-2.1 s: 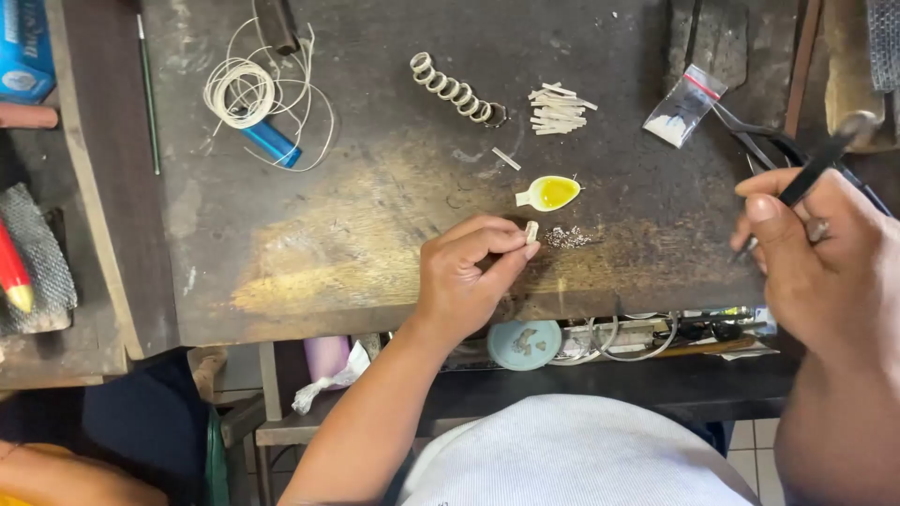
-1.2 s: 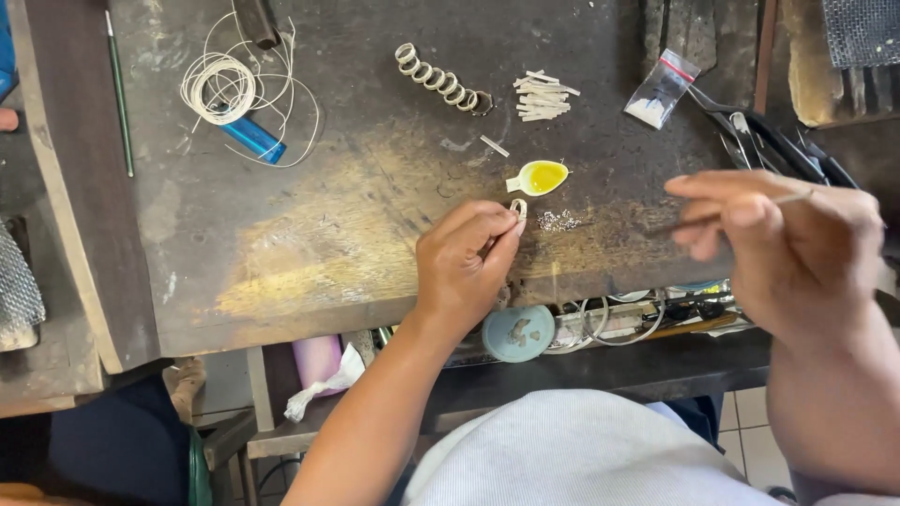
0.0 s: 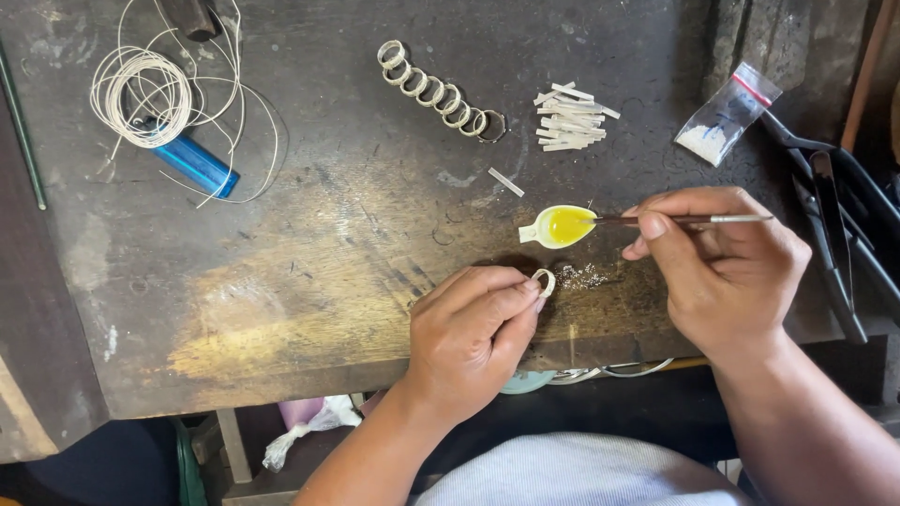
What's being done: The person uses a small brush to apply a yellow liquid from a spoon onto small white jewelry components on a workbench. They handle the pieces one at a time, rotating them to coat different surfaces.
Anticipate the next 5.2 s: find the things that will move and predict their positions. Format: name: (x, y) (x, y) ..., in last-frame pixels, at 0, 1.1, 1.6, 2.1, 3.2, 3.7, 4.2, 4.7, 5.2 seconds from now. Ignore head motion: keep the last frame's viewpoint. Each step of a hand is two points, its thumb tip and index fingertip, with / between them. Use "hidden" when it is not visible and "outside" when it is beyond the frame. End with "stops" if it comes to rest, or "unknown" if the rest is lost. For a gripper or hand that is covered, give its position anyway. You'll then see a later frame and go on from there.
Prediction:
silver-white ring: (543, 282) (557, 297) (557, 297) (556, 293) (546, 284) stops
small brown brush with silver end: (672, 219) (655, 272) (660, 267) (679, 232) (657, 301) (652, 304) (651, 308) (650, 312) (728, 247)
left hand: (537, 288)/(535, 290) (537, 295)/(550, 300) (539, 298)/(551, 301) (549, 299)/(550, 304) (541, 295)/(543, 297) stops
right hand: (643, 208)/(651, 210) (628, 274)/(624, 275) (632, 267)/(628, 269) (643, 225)/(652, 219) (622, 294)/(632, 286) (615, 292)/(626, 289) (616, 300)/(630, 293) (616, 301)/(631, 299) (706, 262)/(704, 235)

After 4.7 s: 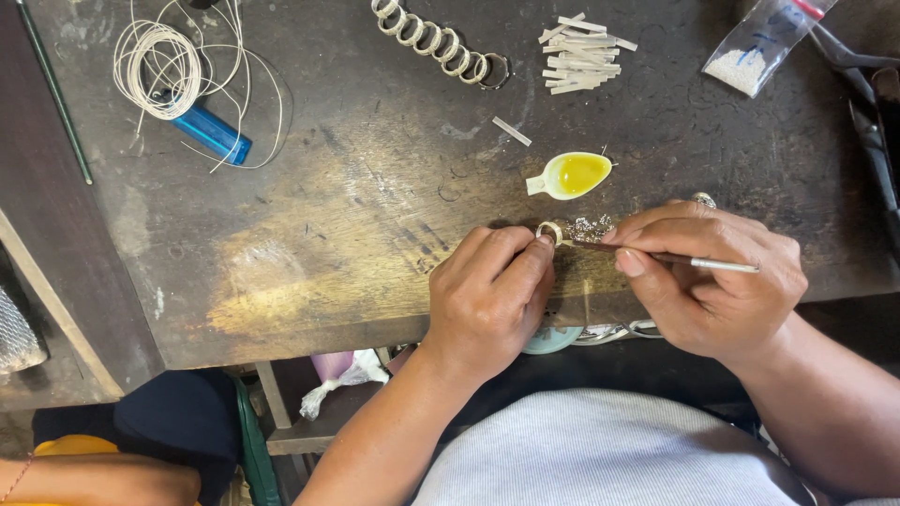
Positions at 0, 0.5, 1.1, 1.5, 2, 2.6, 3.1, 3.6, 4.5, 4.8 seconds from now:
silver-white ring: (548, 235) (547, 231) (541, 229) (540, 235) (557, 247) (562, 249) stops
small brown brush with silver end: (658, 256) (752, 181) (684, 201) (681, 202) (698, 213) (682, 221) stops
left hand: (546, 244)/(545, 249) (547, 243)/(544, 245) (535, 235)/(537, 238) (538, 242)/(537, 247) (560, 259)/(557, 266) (562, 255)/(559, 269) stops
right hand: (621, 245)/(638, 243) (726, 199)/(725, 169) (676, 198)/(673, 192) (678, 194)/(669, 195) (709, 206)/(705, 205) (699, 216)/(691, 212) (691, 218)/(680, 213) (693, 221)/(683, 213) stops

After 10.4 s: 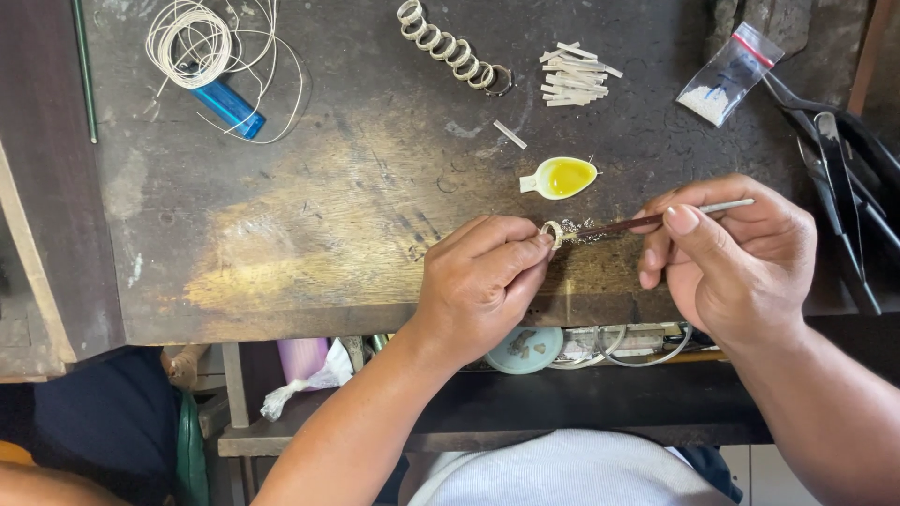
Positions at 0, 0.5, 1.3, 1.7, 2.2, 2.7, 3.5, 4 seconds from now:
silver-white ring: (551, 235) (551, 235) (554, 237) (553, 226) (541, 218) (538, 228) stops
small brown brush with silver end: (657, 219) (657, 217) (692, 198) (691, 195) (699, 195) (677, 201) (660, 167) (660, 170)
left hand: (550, 247)/(547, 251) (548, 247)/(549, 250) (552, 252)/(555, 253) (553, 237)/(557, 235) (540, 226)/(537, 232) (536, 236)/(533, 240) stops
right hand: (671, 213)/(662, 215) (669, 209)/(663, 212) (711, 191)/(692, 196) (712, 187)/(694, 190) (717, 185)/(703, 198) (685, 184)/(672, 194) (667, 158)/(662, 163) (668, 158)/(663, 164)

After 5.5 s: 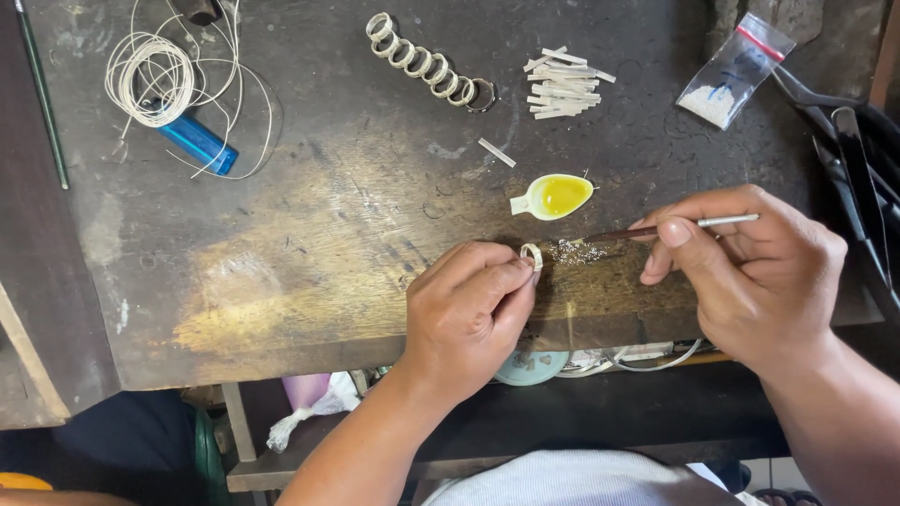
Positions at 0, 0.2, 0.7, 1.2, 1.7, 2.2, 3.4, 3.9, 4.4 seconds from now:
small brown brush with silver end: (658, 229) (655, 231) (658, 231) (648, 244) (644, 245) (646, 242) (651, 242) (658, 238) (671, 227)
right hand: (663, 220)/(659, 220) (661, 217)/(656, 219) (665, 215)/(657, 219) (660, 244)/(648, 233) (653, 245)/(641, 235) (657, 244)/(644, 236) (664, 238)/(652, 238) (672, 231)/(663, 235) (690, 216)/(682, 221)

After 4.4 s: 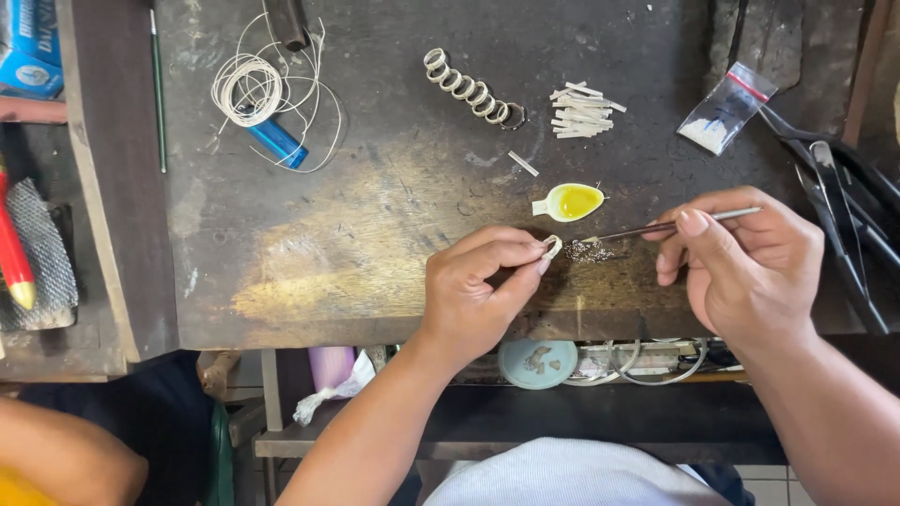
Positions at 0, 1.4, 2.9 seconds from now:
silver-white ring: (550, 247) (545, 264) (571, 280)
small brown brush with silver end: (667, 225) (660, 229) (663, 312)
left hand: (546, 257)/(546, 255) (546, 261)/(549, 256) (571, 303)/(561, 286)
right hand: (682, 215)/(676, 222) (675, 215)/(674, 225) (630, 319)/(600, 305)

